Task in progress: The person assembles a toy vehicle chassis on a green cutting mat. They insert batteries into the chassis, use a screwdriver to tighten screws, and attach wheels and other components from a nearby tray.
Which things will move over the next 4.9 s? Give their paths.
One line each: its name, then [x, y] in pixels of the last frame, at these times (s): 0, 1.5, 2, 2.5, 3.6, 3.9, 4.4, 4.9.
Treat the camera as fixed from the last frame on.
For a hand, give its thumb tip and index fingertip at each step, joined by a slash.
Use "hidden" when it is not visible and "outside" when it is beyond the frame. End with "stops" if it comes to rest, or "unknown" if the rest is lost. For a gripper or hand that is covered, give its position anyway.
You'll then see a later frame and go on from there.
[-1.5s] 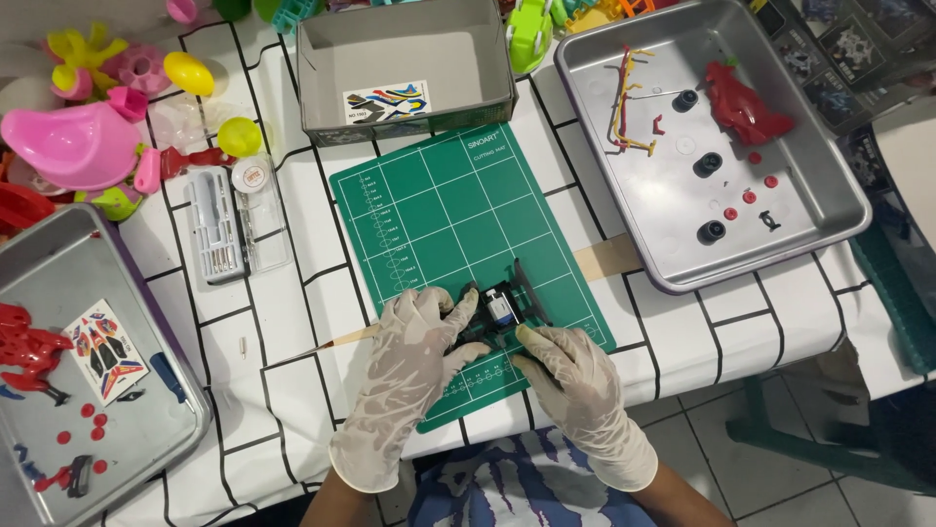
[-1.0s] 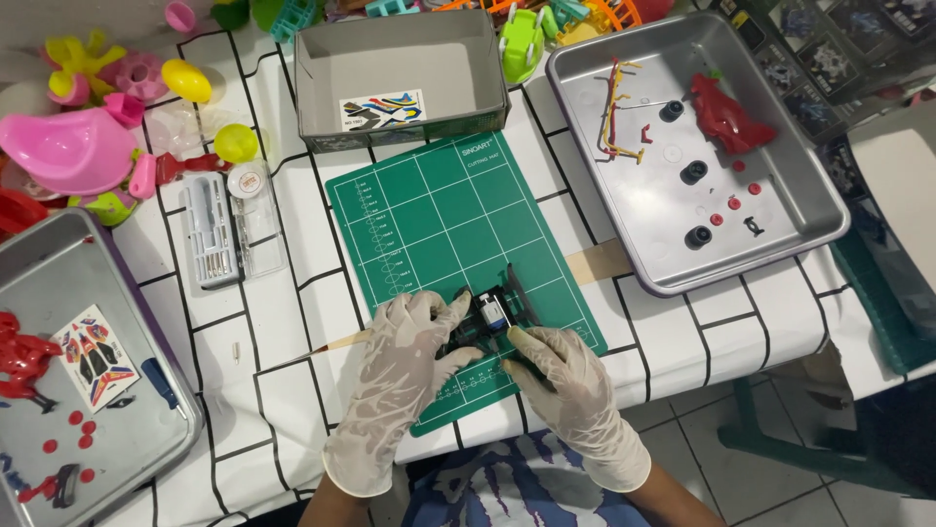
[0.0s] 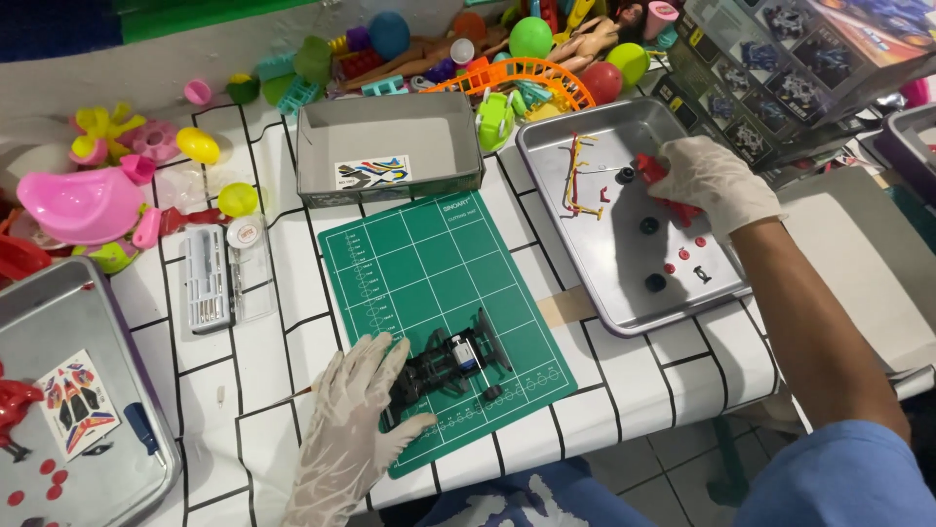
black toy car chassis: [443, 365] [428, 368] [443, 346] [422, 362] [410, 382] [410, 386] stops
red car body shell: [667, 189] [725, 172] [676, 205] stops
small green gear: hidden hidden hidden hidden [430, 334] [429, 351] [429, 356] [428, 364]
black wheel: [649, 225] [649, 225] [643, 217] [606, 183] stops
black wheel with axle: [493, 394] [464, 413] [464, 405] [463, 396] hidden hidden [442, 420] [445, 425]
left hand: [436, 420]/[407, 341] [374, 418]/[357, 359] unknown
right hand: [654, 191]/[671, 175] [716, 191]/[726, 155] [655, 223]/[634, 194] [640, 220]/[630, 193] [438, 340]/[430, 335] [435, 352]/[424, 344] [436, 356]/[426, 354] [435, 360]/[430, 362]

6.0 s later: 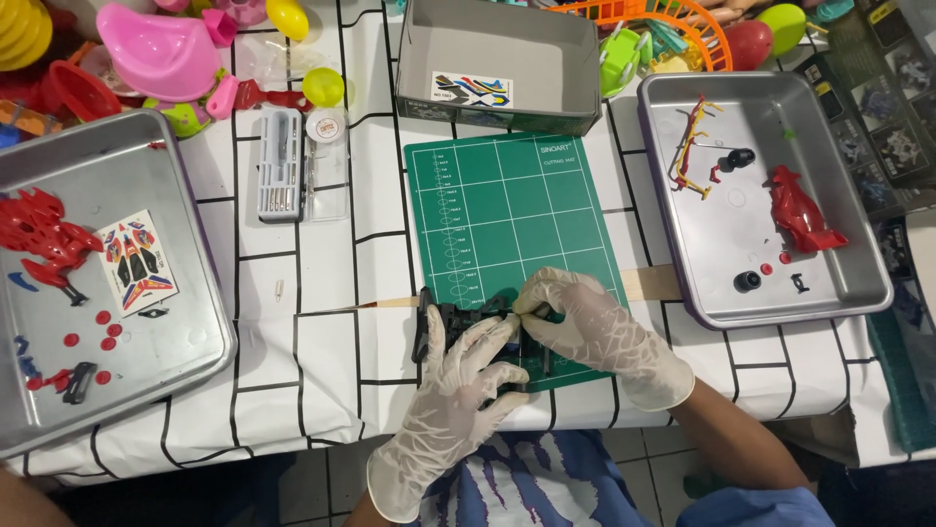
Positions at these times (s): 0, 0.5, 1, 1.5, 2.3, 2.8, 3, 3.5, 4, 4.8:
black toy car chassis: [486, 335] [488, 336] [509, 351] [506, 354] [508, 350] [508, 349] [510, 349] [507, 352] [514, 351] [519, 353]
black wheel with axle: hidden [523, 388] [573, 355] [573, 344] [571, 341] [573, 343] [571, 343] [566, 341] [571, 337] [571, 324]
left hand: [533, 391]/[518, 380] [512, 391]/[491, 310] [496, 387]/[475, 343] [521, 303]/[515, 288] [516, 302]/[519, 297] [517, 305]/[517, 298] [520, 306]/[517, 304] [518, 310]/[514, 304] [511, 310]/[513, 298] [520, 340]/[511, 316]
right hand: [524, 317]/[517, 315] [574, 348]/[565, 332] [565, 361]/[571, 334] [566, 351]/[569, 328] [564, 346]/[569, 327] [565, 346]/[569, 326] [567, 344]/[571, 321] [564, 346]/[562, 326] [563, 343]/[569, 320] [571, 337]/[575, 312]

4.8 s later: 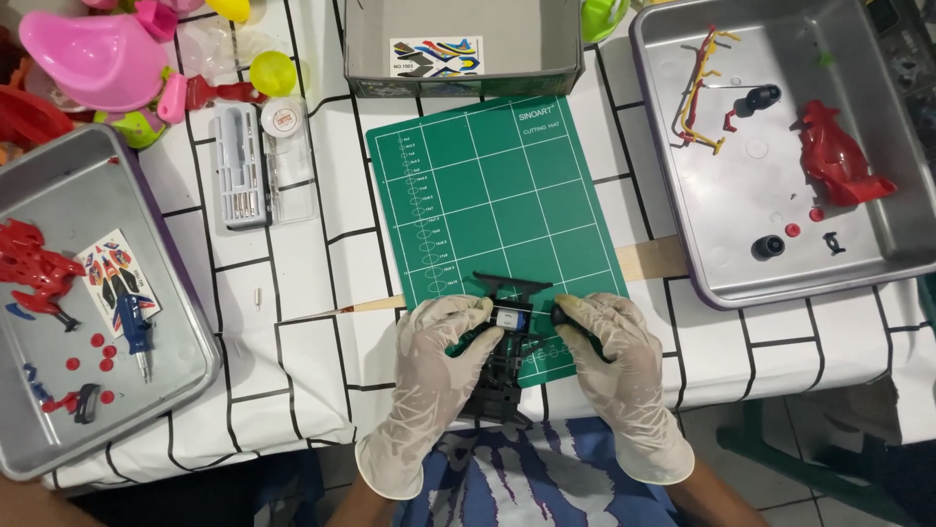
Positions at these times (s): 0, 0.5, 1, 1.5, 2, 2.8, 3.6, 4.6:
black toy car chassis: [505, 348] [499, 350] [495, 352] [501, 348] [476, 316] [480, 325] [476, 327] [467, 358]
small green gear: hidden hidden hidden [493, 312] [479, 284] hidden [497, 298] [500, 337]
black wheel: [768, 247] [768, 247] [768, 247] [768, 247] [768, 247] [768, 247] [767, 244] [501, 307]
left hand: [503, 337]/[492, 312] [505, 333]/[487, 313] [505, 338]/[483, 305] [505, 332]/[483, 297] [484, 365]/[469, 297] [520, 346]/[487, 286] [531, 370]/[469, 282] [516, 391]/[489, 321]
right hand: [561, 328]/[562, 302] [553, 330]/[559, 306] [548, 337]/[551, 309] [542, 330]/[543, 304] [529, 370]/[523, 299] [846, 279]/[872, 238] [757, 267]/[753, 230] [512, 311]/[500, 295]

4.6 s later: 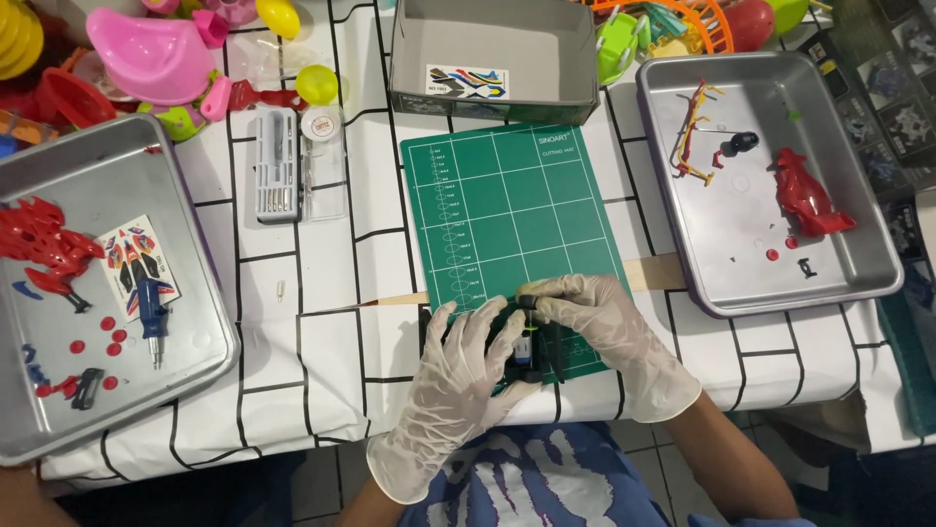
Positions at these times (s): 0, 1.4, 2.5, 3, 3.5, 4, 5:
black wheel: [744, 142] [744, 142] [747, 134] hidden hidden hidden [615, 350]
left hand: [541, 380]/[520, 311] [533, 375]/[522, 313] [483, 383]/[457, 307] [467, 383]/[431, 315] [447, 379]/[397, 319] [475, 378]/[438, 317] [497, 359]/[513, 351]
right hand: [538, 305]/[525, 292] [531, 317]/[523, 303] [742, 148]/[725, 134] [737, 141]/[728, 133] [763, 137]/[746, 114] [795, 116]/[787, 121] [613, 362]/[587, 343]

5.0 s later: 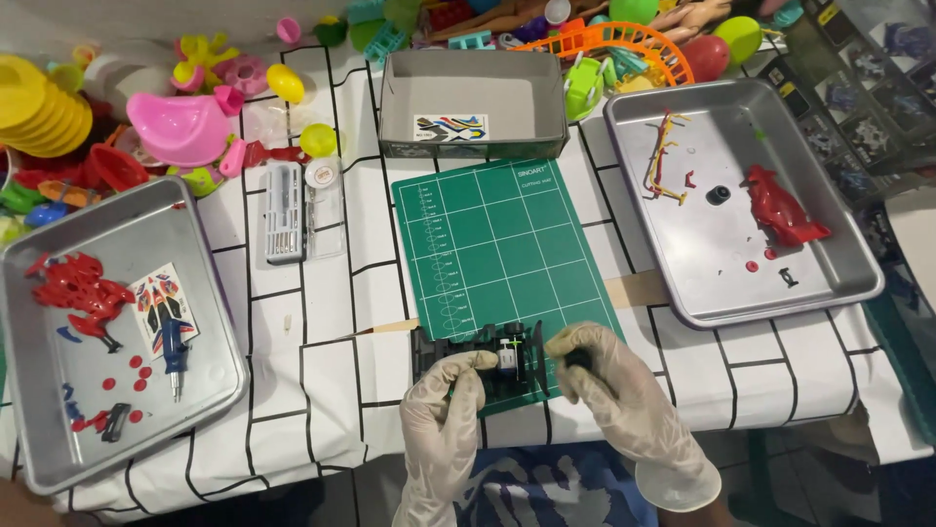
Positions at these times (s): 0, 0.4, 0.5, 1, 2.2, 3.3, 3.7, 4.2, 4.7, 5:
black wheel: [579, 359] [536, 347] [532, 349] [511, 353] [511, 357] [511, 362] [517, 365] [507, 370] [600, 327] [552, 299]
thin metal axle: hidden hidden hidden hidden [510, 374] [512, 374] [531, 366] [553, 355] [573, 346] [538, 321]
left hand: [473, 374]/[488, 365] [491, 390]/[517, 393] [489, 388]/[511, 386] [489, 390]/[503, 386] [501, 390]/[505, 388] [502, 386]/[504, 421] [510, 378]/[517, 420] [505, 382]/[510, 423] [452, 398]/[427, 367] [465, 374]/[417, 358]
right hand: [574, 369]/[553, 354] [543, 369]/[540, 333] [539, 373]/[531, 329] [528, 363]/[510, 346] [522, 367]/[511, 346] [526, 377]/[525, 356] [536, 382]/[534, 356] [537, 391]/[518, 358] [599, 339]/[607, 315] [563, 309]/[566, 276]

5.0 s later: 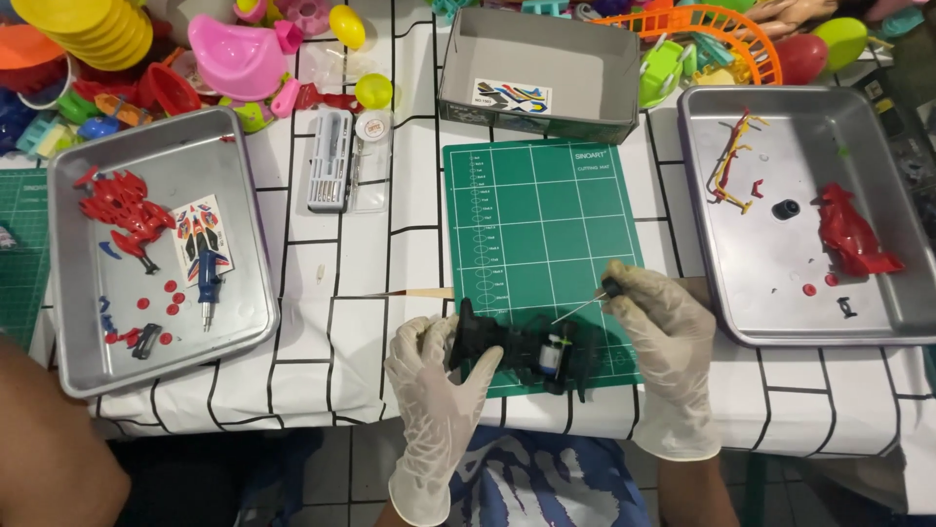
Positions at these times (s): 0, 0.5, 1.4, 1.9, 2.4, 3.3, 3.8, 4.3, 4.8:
black toy car chassis: [524, 350] [535, 362] [540, 356] [545, 340] [553, 337] [572, 388] [574, 393] [588, 413] [611, 417]
small green gear: [562, 341] [566, 348] [575, 360] [580, 339] [596, 337] [593, 366] [618, 377] [635, 386] [659, 393]
black wheel: hidden hidden hidden hidden hidden [592, 354] [610, 365] [626, 375] [643, 382]
black wheel: [611, 287] [530, 302] [511, 300] [508, 286] [512, 292] [505, 345] [506, 351] [511, 368] [533, 377]
black wheel with axle: hidden hidden [563, 403] [585, 380] [596, 376] [628, 414] [649, 425] [682, 441] [706, 449]
left hand: [499, 349]/[452, 326] [516, 367]/[498, 335] [497, 332]/[496, 320] [503, 306]/[501, 293] [496, 318]/[489, 285] [536, 419]/[533, 385] [514, 405]/[507, 381] [531, 438]/[519, 409] [540, 425]/[529, 409]
right hand: [617, 299]/[625, 266] [546, 320]/[535, 288] [518, 316]/[517, 303] [513, 289]/[509, 273] [518, 295]/[517, 288] [570, 342]/[496, 338] [524, 339]/[535, 354] [536, 361]/[507, 362] [585, 484]/[583, 459]

